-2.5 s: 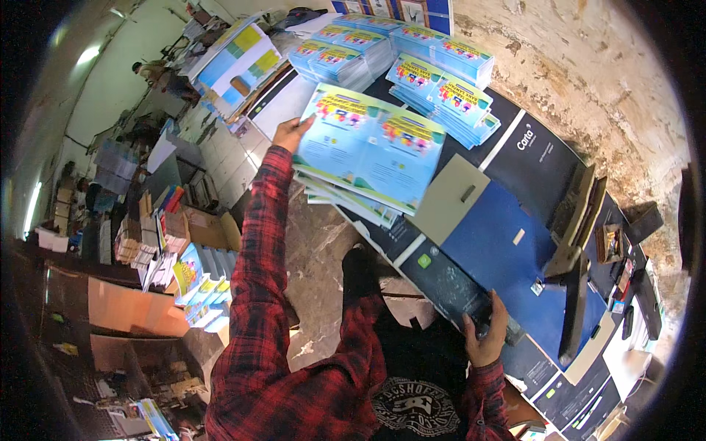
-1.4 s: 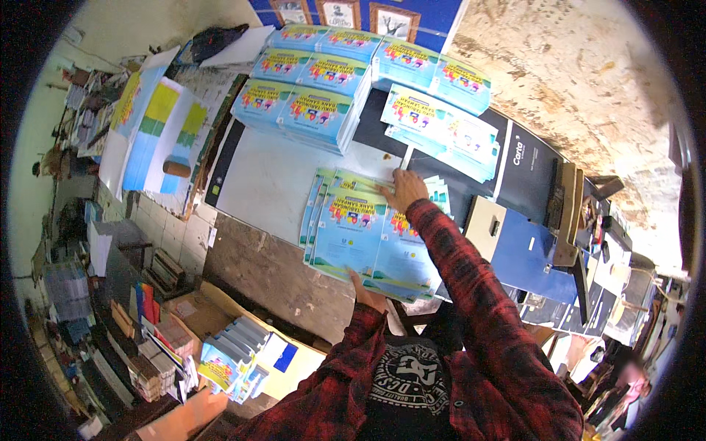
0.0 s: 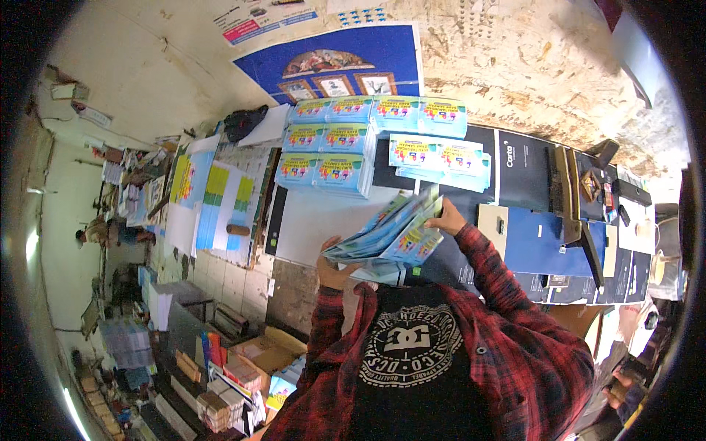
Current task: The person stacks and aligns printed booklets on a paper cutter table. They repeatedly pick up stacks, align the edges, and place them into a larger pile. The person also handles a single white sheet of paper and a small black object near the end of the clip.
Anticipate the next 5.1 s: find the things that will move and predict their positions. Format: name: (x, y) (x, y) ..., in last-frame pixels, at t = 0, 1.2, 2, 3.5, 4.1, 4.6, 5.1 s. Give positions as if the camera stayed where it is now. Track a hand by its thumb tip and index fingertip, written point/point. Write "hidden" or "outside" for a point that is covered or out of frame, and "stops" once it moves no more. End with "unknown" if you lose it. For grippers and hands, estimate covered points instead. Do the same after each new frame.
stack of blue and green printed booklets: (388, 234) (401, 263) (416, 273) (408, 227) (424, 225) (417, 217) (391, 209)
left hand: (358, 264)/(337, 240) (320, 245)/(359, 250) (351, 228)/(384, 246) (364, 237)/(360, 226) (403, 244)/(398, 213) (413, 243)/(395, 226) (405, 241)/(394, 224)
right hand: (420, 224)/(416, 200) (472, 218)/(444, 236) (477, 229)/(446, 242) (435, 233)/(438, 221) (432, 235)/(437, 221) (397, 254)/(433, 210) (390, 236)/(401, 212)

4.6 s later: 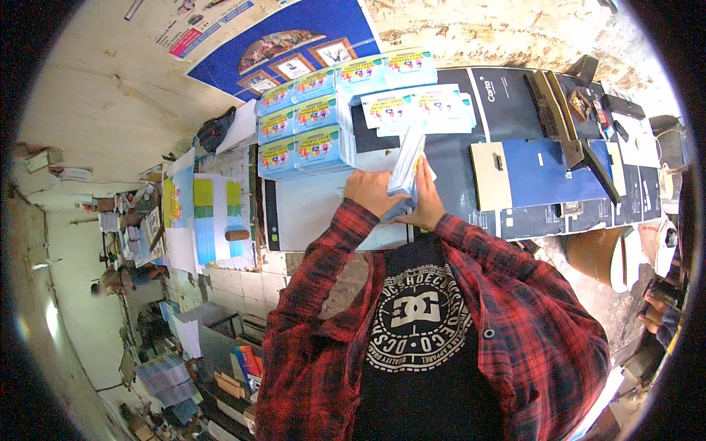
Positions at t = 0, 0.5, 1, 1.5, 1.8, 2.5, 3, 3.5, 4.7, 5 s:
stack of blue and green printed booklets: (405, 171) (377, 171) (378, 166) (373, 180) (365, 176) (366, 201) (397, 195) (410, 200) (408, 208) (416, 201)
left hand: (409, 198)/(385, 186) (400, 198)/(384, 185) (398, 197)/(381, 188) (391, 202)/(381, 193) (378, 196)/(365, 189) (360, 235)/(356, 220) (389, 243)/(375, 229) (411, 211)/(401, 198) (391, 209)/(395, 207) (403, 202)/(407, 204)
right hand: (396, 215)/(420, 160) (385, 199)/(389, 171) (386, 206)/(390, 163) (389, 207)/(385, 174) (384, 208)/(381, 167) (413, 197)/(400, 175) (428, 197)/(413, 177) (435, 224)/(426, 196) (445, 196)/(448, 171) (423, 196)/(433, 196)

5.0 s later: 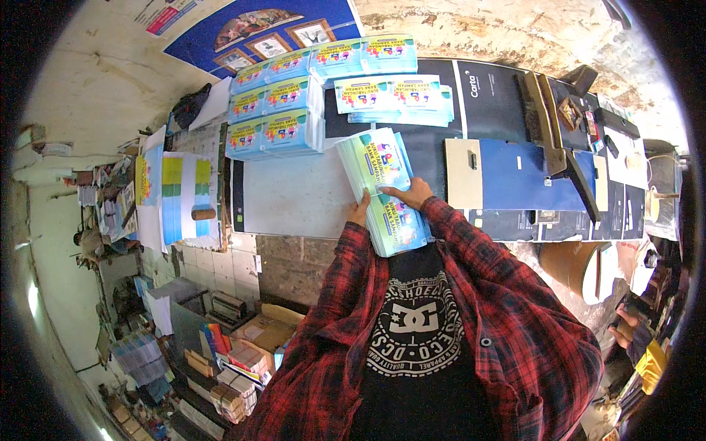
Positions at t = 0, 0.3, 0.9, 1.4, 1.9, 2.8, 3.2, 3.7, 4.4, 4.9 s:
stack of blue and green printed booklets: (383, 192) (372, 196) (378, 196) (381, 194) (380, 190) (382, 189) (368, 193) (368, 195) (376, 192) (376, 189)
left hand: (368, 192)/(373, 194) (357, 198)/(361, 195) (361, 199)/(364, 198) (363, 196)/(365, 193) (366, 190)/(368, 189) (365, 193)/(368, 190) (356, 197)/(360, 194) (350, 198)/(354, 195) (352, 196)/(355, 194) (368, 192)/(365, 189)
right hand: (390, 188)/(402, 188) (386, 191)/(391, 191) (387, 192)/(404, 191) (395, 187)/(408, 187) (397, 181)/(406, 178) (401, 182)/(414, 166) (396, 181)/(405, 162) (400, 183)/(413, 171) (404, 178)/(409, 174) (399, 177)/(405, 174)

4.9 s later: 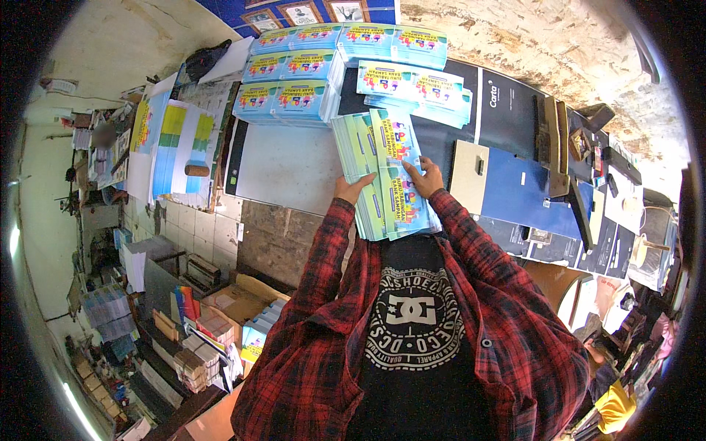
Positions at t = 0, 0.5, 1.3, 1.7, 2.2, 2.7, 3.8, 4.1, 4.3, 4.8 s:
stack of blue and green printed booklets: (379, 174) (354, 183) (361, 182) (348, 186) (342, 191) (363, 178) (365, 178) (376, 175) (364, 179) (363, 179)
left hand: (372, 176)/(368, 172) (341, 188)/(342, 183) (354, 185)/(349, 179) (337, 191)/(335, 185) (332, 194)/(330, 191) (351, 188)/(353, 183) (356, 182)/(360, 179) (365, 177)/(368, 175) (347, 184)/(351, 181) (348, 183)/(355, 183)
right hand: (404, 166)/(410, 166) (395, 170)/(399, 162) (374, 178)/(399, 168) (391, 174)/(405, 174) (403, 181)/(397, 164) (388, 170)/(392, 173) (390, 178)/(402, 159) (387, 176)/(410, 150) (399, 178)/(417, 151) (378, 182)/(392, 179)

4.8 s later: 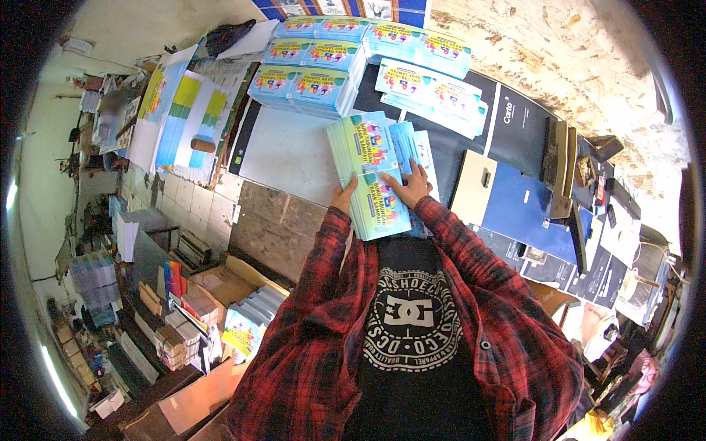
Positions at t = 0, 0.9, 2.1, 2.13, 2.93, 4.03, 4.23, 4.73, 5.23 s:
stack of blue and green printed booklets: (370, 175) (366, 175) (372, 173) (373, 173) (365, 176) (346, 183) (358, 179) (342, 185) (364, 176)
left hand: (354, 178)/(360, 178) (355, 179)/(356, 178) (355, 172)/(370, 173) (356, 171)/(371, 173) (351, 177)/(353, 180) (335, 185)/(338, 183) (350, 180)/(350, 179) (319, 183)/(329, 180) (352, 173)/(352, 176)
right hand: (384, 181)/(397, 180) (376, 177)/(397, 172) (382, 177)/(405, 153) (384, 176)/(405, 153) (376, 181)/(394, 178) (390, 181)/(392, 158) (361, 180)/(370, 144) (400, 188)/(394, 169) (359, 188)/(356, 158)

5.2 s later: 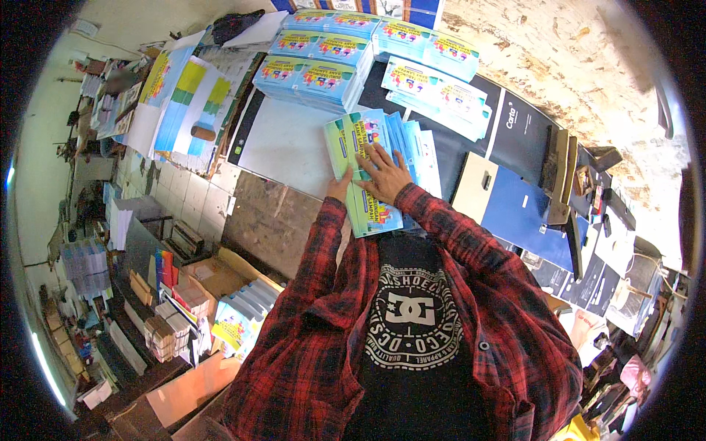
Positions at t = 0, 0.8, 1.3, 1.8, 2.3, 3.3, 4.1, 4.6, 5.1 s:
stack of blue and green printed booklets: (365, 172) (362, 175) (342, 179) (368, 173) (339, 181) (342, 181) (337, 183) (367, 176) (346, 184)
left hand: (352, 169)/(352, 172) (349, 174)/(352, 173) (326, 179)/(334, 176) (356, 171)/(357, 173) (318, 179)/(329, 177) (328, 182)/(334, 179) (318, 180)/(330, 179) (360, 170)/(366, 172) (327, 177)/(342, 178)
right hand: (360, 184)/(358, 153) (356, 175)/(359, 145) (397, 179)/(393, 159) (364, 178)/(366, 149) (393, 181)/(392, 157) (384, 179)/(385, 158) (385, 181)/(381, 159) (357, 174)/(356, 147) (362, 184)/(360, 157)

